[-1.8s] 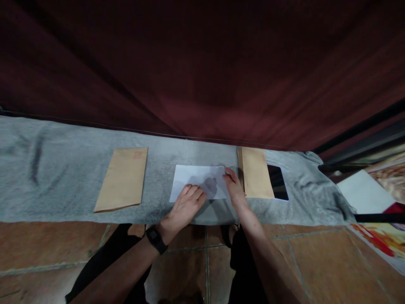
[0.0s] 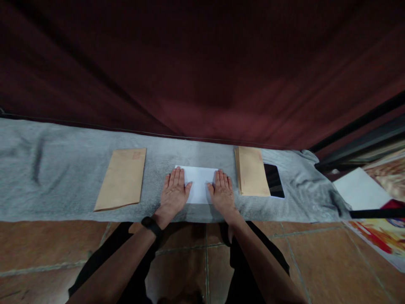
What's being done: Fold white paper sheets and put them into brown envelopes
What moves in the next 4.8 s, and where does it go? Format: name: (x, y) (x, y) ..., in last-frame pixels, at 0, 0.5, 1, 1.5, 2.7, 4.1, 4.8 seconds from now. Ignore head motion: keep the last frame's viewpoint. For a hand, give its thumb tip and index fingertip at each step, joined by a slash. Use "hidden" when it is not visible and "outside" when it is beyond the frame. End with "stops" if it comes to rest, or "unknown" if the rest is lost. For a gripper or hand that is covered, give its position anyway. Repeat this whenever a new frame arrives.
white paper sheet: (197, 185) (195, 185) (197, 185) (196, 185) (198, 185) (197, 184) (215, 156)
left hand: (189, 184)/(182, 170) (199, 190)/(203, 176) (188, 184)/(186, 170) (199, 185)/(202, 172) (180, 184)/(179, 170) (190, 189)/(187, 175) (177, 172)/(169, 156)
right hand: (210, 185)/(217, 173) (197, 186)/(199, 173) (208, 186)/(213, 172) (201, 181)/(202, 170) (213, 184)/(220, 172) (218, 186)/(223, 180) (239, 169)/(238, 168)

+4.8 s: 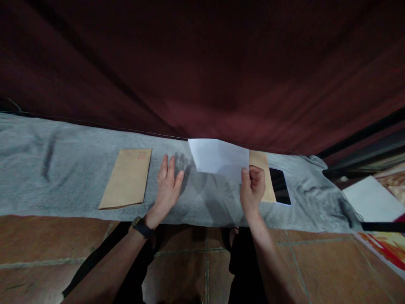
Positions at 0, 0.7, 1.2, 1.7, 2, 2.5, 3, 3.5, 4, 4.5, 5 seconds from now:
white paper sheet: (220, 159) (201, 188) (201, 188) (201, 190) (203, 188) (199, 186) (202, 179) stops
left hand: (182, 173)/(174, 157) (204, 192)/(209, 182) (214, 197)/(219, 188) (205, 181)/(208, 172) (191, 203)/(194, 187) (182, 199)/(181, 201) (186, 178)/(182, 185) (188, 177)/(187, 179) (186, 176)/(185, 181) (186, 175)/(184, 177) (186, 175)/(184, 175)
right hand: (245, 172)/(243, 172) (201, 217)/(192, 210) (210, 214)/(200, 206) (211, 212)/(203, 205) (206, 213)/(198, 207) (215, 206)/(208, 201) (217, 182)/(215, 188) (217, 178)/(218, 183) (217, 178)/(219, 182) (217, 179)/(219, 179) (213, 178)/(216, 172)

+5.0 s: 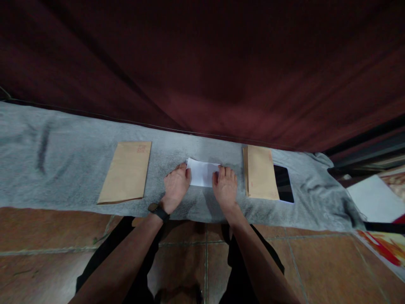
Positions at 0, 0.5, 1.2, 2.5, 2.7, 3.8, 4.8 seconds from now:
white paper sheet: (203, 174) (202, 173) (202, 174) (201, 174) (201, 173) (219, 162) (205, 175)
left hand: (188, 170)/(185, 170) (187, 170)/(184, 168) (209, 180)/(205, 166) (196, 177)/(194, 165) (193, 177)/(189, 164) (199, 169)/(197, 161) (189, 177)/(187, 159)
right hand: (215, 174)/(218, 168) (202, 181)/(206, 168) (208, 182)/(207, 169) (203, 182)/(208, 167) (208, 182)/(214, 168) unknown

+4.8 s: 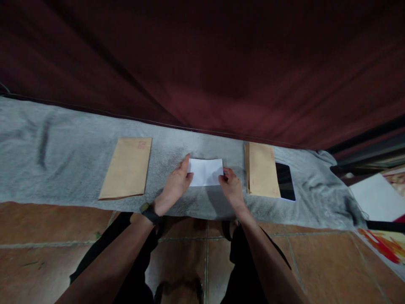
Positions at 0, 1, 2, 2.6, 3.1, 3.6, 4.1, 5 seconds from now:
left hand: (190, 174)/(188, 156) (217, 195)/(216, 176) (200, 183)/(205, 170) (198, 180)/(198, 166) (199, 181)/(195, 165) (201, 185)/(197, 166) (201, 183)/(203, 169) (196, 178)/(193, 159)
right hand: (222, 177)/(220, 171) (223, 178)/(220, 172) (194, 176)/(197, 164) (201, 176)/(204, 163) (212, 173)/(216, 162) (214, 172)/(215, 163) (204, 178)/(204, 166) (208, 176)/(213, 162)

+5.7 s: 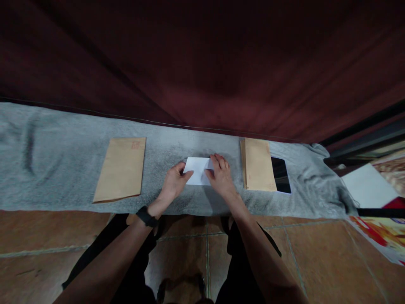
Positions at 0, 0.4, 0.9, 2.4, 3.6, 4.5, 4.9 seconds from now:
white paper sheet: (200, 171) (190, 164) (197, 174) stops
left hand: (192, 171)/(190, 171) (194, 178)/(198, 177) (216, 193)/(213, 182) (196, 176)/(196, 162) (191, 174)/(187, 160) (193, 176)/(191, 161) (194, 177)/(190, 162)
right hand: (208, 170)/(211, 156) (224, 158)/(216, 155) (218, 167)/(216, 158) (202, 175)/(205, 162) (212, 174)/(218, 162) (203, 177)/(209, 163) (209, 176)/(216, 163)

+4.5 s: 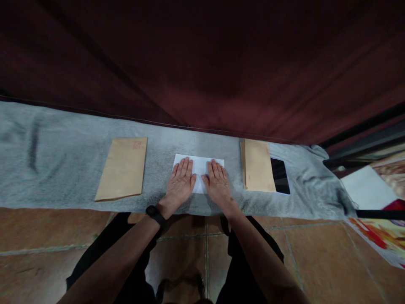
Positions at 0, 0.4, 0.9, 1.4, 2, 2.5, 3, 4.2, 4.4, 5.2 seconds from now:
left hand: (194, 176)/(192, 161) (195, 177)/(190, 162) (194, 176)/(192, 161) (198, 175)/(196, 162) (191, 177)/(188, 164) (199, 167)/(196, 158) (199, 172)/(195, 158) (190, 172)/(190, 161) (205, 183)/(204, 170) (187, 194)/(202, 184)
right hand: (204, 177)/(209, 163) (209, 176)/(216, 163) (206, 176)/(210, 163) (201, 178)/(204, 165) (211, 178)/(216, 167) (203, 178)/(201, 166) (205, 173)/(209, 161) (204, 176)/(207, 164) (207, 176)/(207, 164) (211, 174)/(214, 163)

